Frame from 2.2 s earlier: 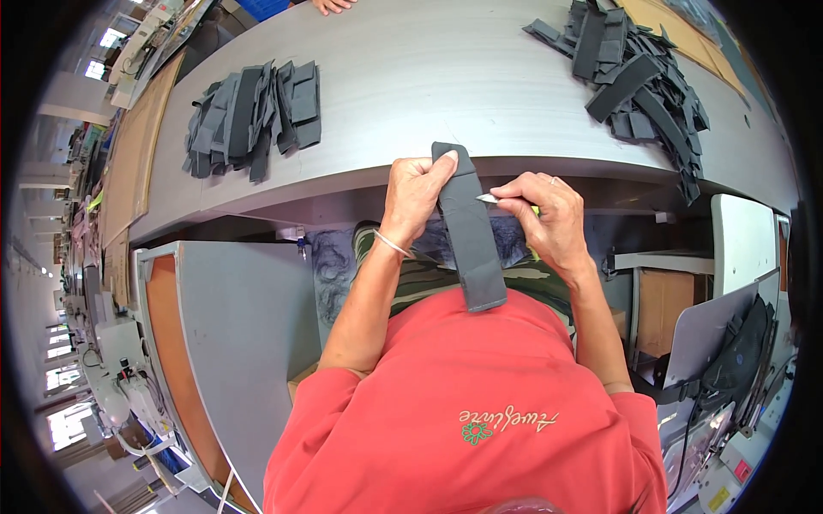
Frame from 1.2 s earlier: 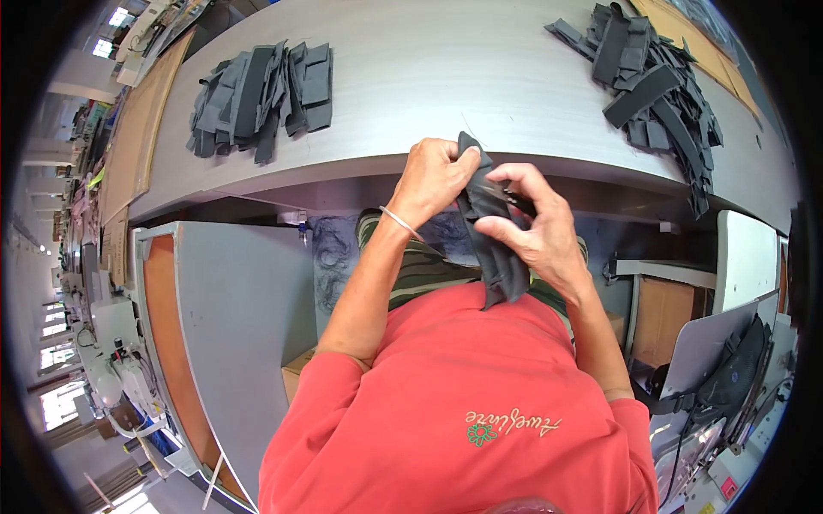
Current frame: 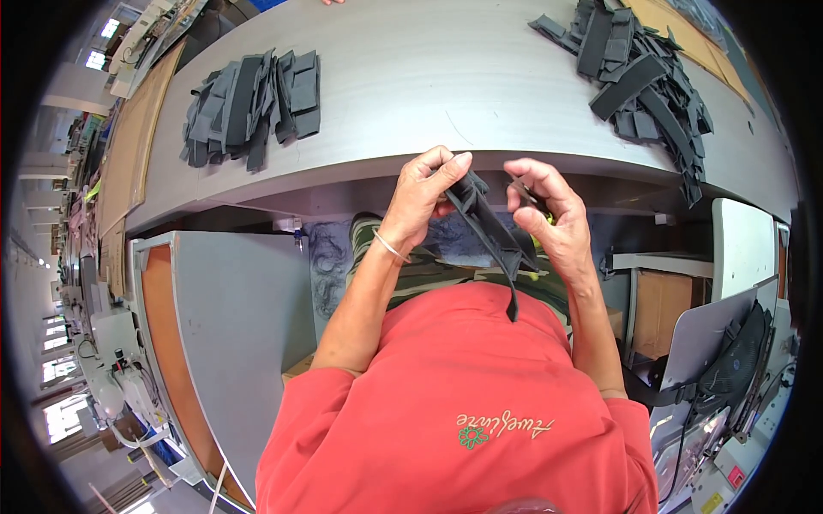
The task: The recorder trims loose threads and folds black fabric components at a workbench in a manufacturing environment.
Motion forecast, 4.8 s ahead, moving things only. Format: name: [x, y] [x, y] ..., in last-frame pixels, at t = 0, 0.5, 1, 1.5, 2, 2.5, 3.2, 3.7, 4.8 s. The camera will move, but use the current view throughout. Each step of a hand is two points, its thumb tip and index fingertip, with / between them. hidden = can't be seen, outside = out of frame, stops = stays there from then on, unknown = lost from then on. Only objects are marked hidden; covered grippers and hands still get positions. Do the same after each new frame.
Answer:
black fabric strap: [490, 229] [489, 231] [489, 234] [485, 232] [487, 230] [491, 227] [499, 224] [508, 229] [472, 182]
thread snips with yellow-green cord: [531, 200] [509, 201] [502, 202] [503, 201] [501, 197] [506, 194] [510, 193] [528, 156] [533, 171]
left hand: [468, 156]/[456, 178] [472, 158]/[463, 179] [477, 161]/[464, 185] [474, 165]/[459, 184] [476, 162]/[462, 182] [472, 155]/[463, 180] [468, 157]/[471, 179] [480, 154]/[492, 137] [461, 180]/[456, 137]
right hand: [510, 206]/[505, 177] [504, 202]/[498, 186] [502, 204]/[501, 194] [502, 204]/[501, 191] [502, 199]/[499, 187] [503, 194]/[499, 183] [507, 198]/[505, 185] [503, 161]/[500, 173] [494, 177]/[495, 142]

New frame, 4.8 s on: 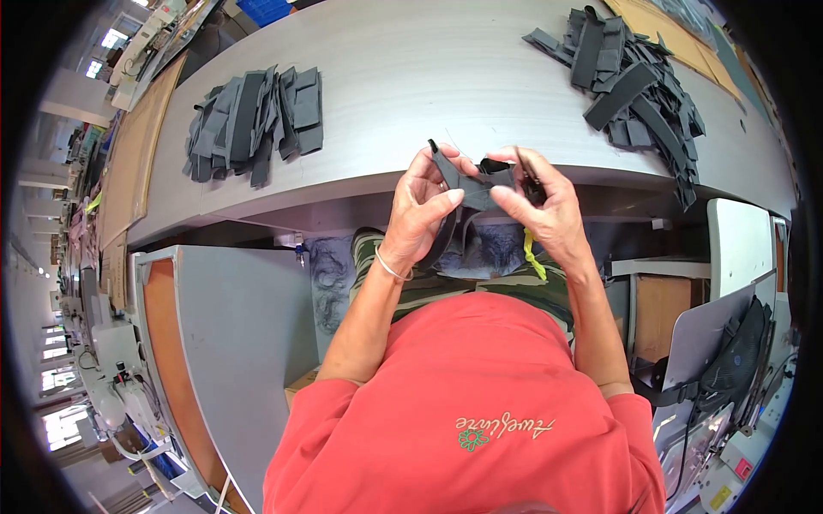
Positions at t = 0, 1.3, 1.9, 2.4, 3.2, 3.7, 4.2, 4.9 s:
black fabric strap: [472, 195] [497, 189] [460, 196] [482, 223] [458, 212] [476, 219] [468, 221] [462, 222]
thread snips with yellow-green cord: [530, 182] [548, 168] [492, 216] [520, 203] [502, 218] [513, 206] [489, 201] [476, 210]
left hand: [462, 194]/[455, 152] [494, 206]/[474, 176] [465, 213]/[472, 180] [487, 221]/[486, 190] [444, 202]/[460, 169] [470, 213]/[476, 179] [470, 220]/[470, 170] [474, 230]/[468, 175]
right hand: [493, 190]/[494, 156] [525, 185]/[509, 155] [485, 218]/[484, 205] [499, 196]/[504, 197] [496, 220]/[482, 196] [493, 210]/[487, 194] [492, 207]/[483, 182] [483, 213]/[473, 199]

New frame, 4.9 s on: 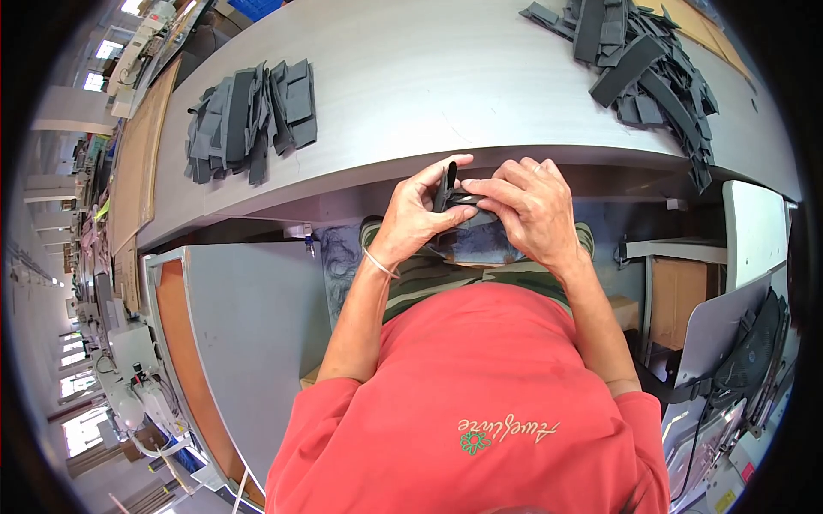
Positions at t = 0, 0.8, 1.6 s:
black fabric strap: [463, 209] [471, 202] [485, 187]
thread snips with yellow-green cord: [477, 197] [488, 181] [542, 146]
left hand: [476, 218]/[468, 160] [479, 212]/[471, 161] [490, 192]/[463, 157]
right hand: [485, 200]/[473, 186] [490, 189]/[487, 171] [507, 157]/[515, 111]

